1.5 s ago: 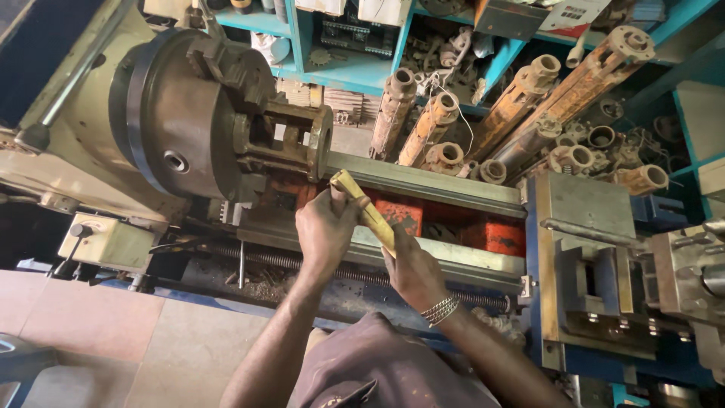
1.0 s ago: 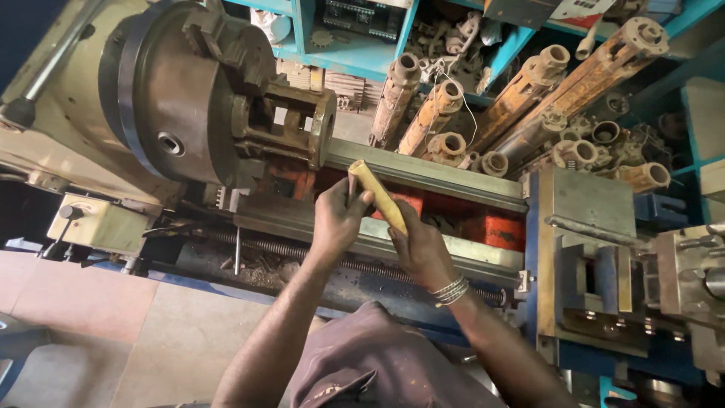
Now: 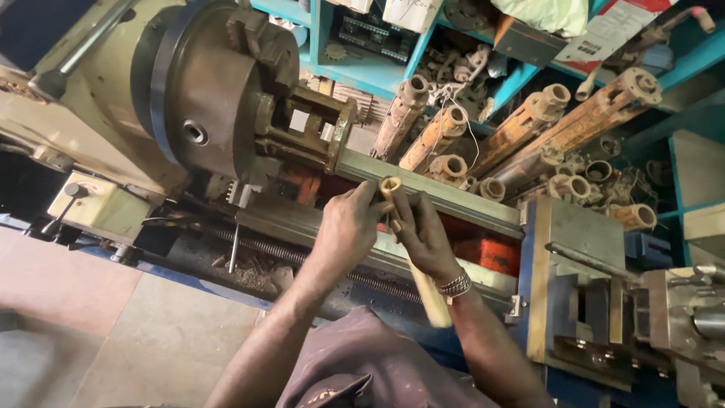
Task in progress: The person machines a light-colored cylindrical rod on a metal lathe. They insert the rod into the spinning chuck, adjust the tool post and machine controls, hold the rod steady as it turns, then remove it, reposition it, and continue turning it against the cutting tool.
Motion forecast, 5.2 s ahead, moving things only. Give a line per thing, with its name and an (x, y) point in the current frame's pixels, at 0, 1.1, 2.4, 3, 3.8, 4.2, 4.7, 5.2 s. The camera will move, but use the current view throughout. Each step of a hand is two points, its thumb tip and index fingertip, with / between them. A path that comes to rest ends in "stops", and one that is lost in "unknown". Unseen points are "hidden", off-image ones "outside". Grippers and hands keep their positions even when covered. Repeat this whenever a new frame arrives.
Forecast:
pale yellow rod: (417, 255) (399, 237) (440, 178) (439, 170) (444, 179) (456, 183) stops
dark sandpaper strip: (386, 207) (392, 227) (373, 159) (371, 155) (370, 154) (370, 152) hidden hidden
left hand: (384, 204)/(381, 188) (339, 296)/(314, 280) (381, 167)/(371, 148) (379, 172)/(372, 157) (366, 169)/(371, 157) (373, 171)/(369, 158) (332, 200)/(327, 189) (329, 149)/(339, 136)
right hand: (394, 220)/(392, 193) (389, 241)/(404, 228) (373, 159)/(359, 135) (364, 152)/(358, 138) (364, 146)/(365, 134) (360, 143)/(356, 137) (364, 145)/(361, 143) (380, 156)/(377, 144)

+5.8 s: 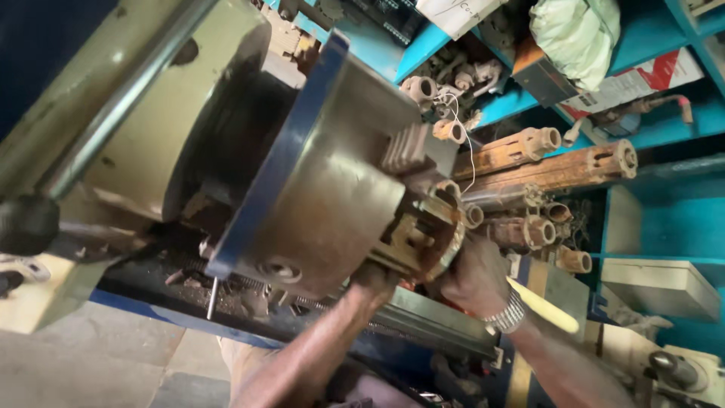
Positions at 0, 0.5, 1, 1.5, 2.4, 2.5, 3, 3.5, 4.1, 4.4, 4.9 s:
pale yellow rod: (504, 287) (494, 275) (475, 252) (474, 243) (475, 233) (476, 232) (469, 237) (462, 241) (463, 234) (469, 229) (469, 229)
left hand: (397, 222)/(389, 211) (388, 245)/(375, 225) (14, 270)/outside (185, 286)/(30, 314) (330, 319)/(328, 313) (382, 316)/(384, 305) (451, 191)/(450, 212) (445, 198)/(446, 219) (448, 196)/(447, 215) (451, 190)/(450, 202) (454, 187)/(454, 192)
right hand: (436, 260)/(429, 230) (433, 254)/(433, 222) (481, 268)/(494, 242) (470, 260)/(489, 240) (480, 246)/(494, 240) (481, 248)/(497, 240) (492, 245)/(488, 231) (484, 251)/(482, 239) (484, 251)/(484, 241) (492, 238)/(490, 228) (491, 235)/(488, 229)

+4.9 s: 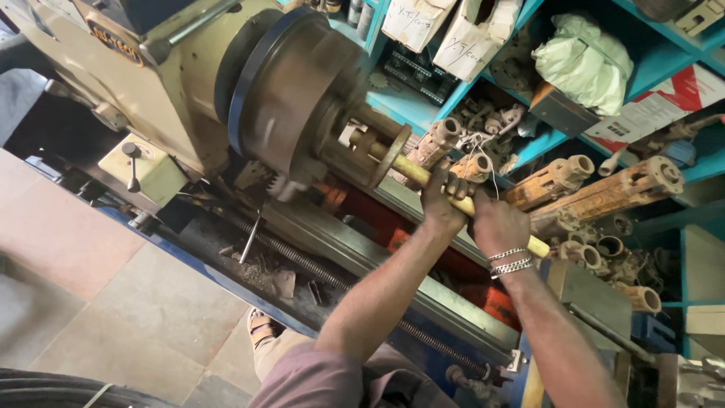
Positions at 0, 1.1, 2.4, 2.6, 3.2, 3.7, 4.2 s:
left hand: (444, 164)/(446, 171) (437, 164)/(441, 173) (447, 173)/(448, 190) (449, 171)/(449, 182) (446, 168)/(445, 183) (447, 164)/(447, 179) (456, 167)/(458, 180)
right hand: (483, 209)/(481, 205) (480, 208)/(477, 203) (483, 224)/(482, 207) (481, 222)/(479, 205) (456, 232)/(459, 206) (495, 223)/(494, 213) (491, 217)/(483, 208)

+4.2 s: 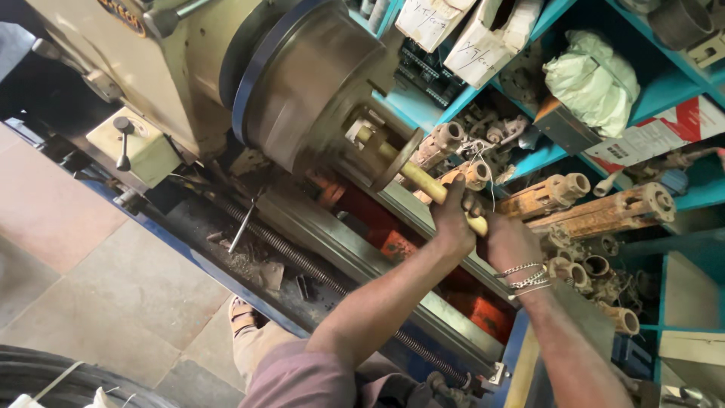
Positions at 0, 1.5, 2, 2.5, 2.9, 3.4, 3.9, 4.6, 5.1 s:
pale yellow rod: (462, 213) (460, 210) (462, 211) (460, 199) (459, 199) (459, 206) (462, 197) (466, 208) (464, 209)
right hand: (491, 230)/(483, 220) (494, 233)/(492, 224) (487, 230)/(487, 223) (491, 222)/(490, 216) (489, 224)/(490, 215) (486, 229)/(482, 212) (491, 223)/(489, 212) (499, 233)/(495, 211) (497, 233)/(495, 220)

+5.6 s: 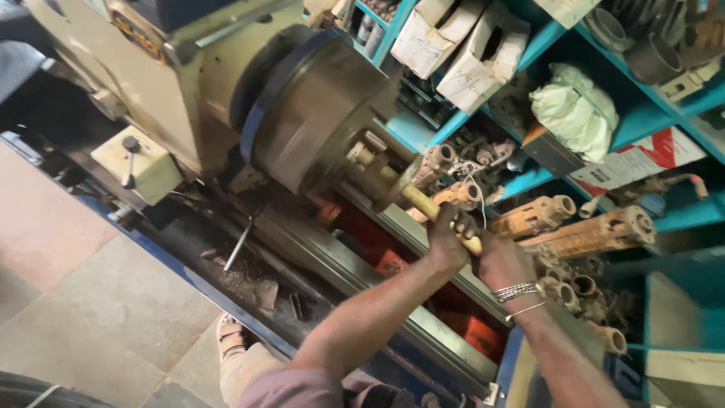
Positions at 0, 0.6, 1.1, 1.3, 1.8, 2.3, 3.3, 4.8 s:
left hand: (459, 201)/(456, 213) (461, 202)/(457, 211) (454, 205)/(450, 217) (453, 208)/(451, 217) (454, 204)/(450, 216) (454, 205)/(452, 218) (450, 201)/(449, 215) (443, 199)/(441, 212)
right hand: (490, 255)/(489, 247) (483, 256)/(486, 245) (476, 254)/(473, 241) (484, 266)/(485, 253) (480, 258)/(479, 248) (484, 261)/(483, 251) (478, 261)/(479, 249) (475, 250)/(472, 239)

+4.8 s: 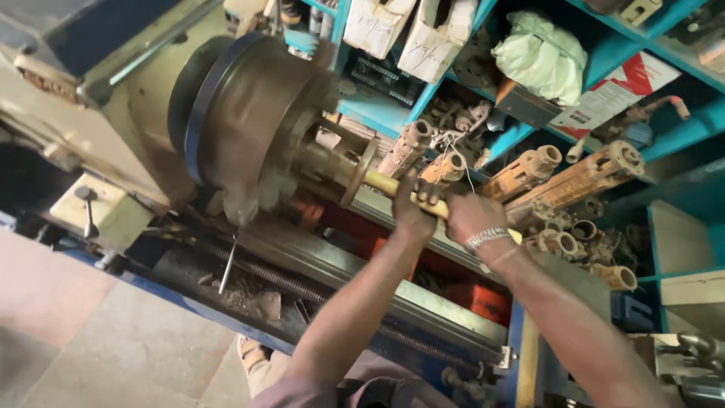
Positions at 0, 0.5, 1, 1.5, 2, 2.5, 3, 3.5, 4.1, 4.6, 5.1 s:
pale yellow rod: (426, 201) (416, 196) (418, 206) (416, 194) (429, 200) (433, 207) (439, 227) (435, 262) (425, 266) (425, 289) (418, 309)
dark sandpaper strip: hidden hidden hidden hidden hidden hidden hidden (421, 199) (424, 221) (379, 258) (358, 299)
black-knobbed switch lever: (88, 211) (88, 211) (88, 211) (88, 211) (88, 211) (88, 211) (88, 211) (88, 211) (85, 211) (73, 214) (61, 217)
left hand: (417, 177)/(418, 190) (412, 174)/(414, 181) (412, 175)/(409, 182) (414, 169)/(418, 182) (429, 175)/(430, 187) (433, 182)/(435, 191) (469, 226)/(468, 230) (301, 305)/(304, 300) (102, 250)/(80, 247) unknown
right hand: (458, 221)/(454, 210) (453, 222)/(454, 214) (441, 230)/(444, 218) (446, 226)/(443, 197) (452, 228)/(454, 212) (443, 236)/(441, 212) (462, 273)/(463, 252) (433, 303)/(440, 304) (431, 313)/(437, 308) (435, 312)/(454, 311) (436, 320)/(444, 308)

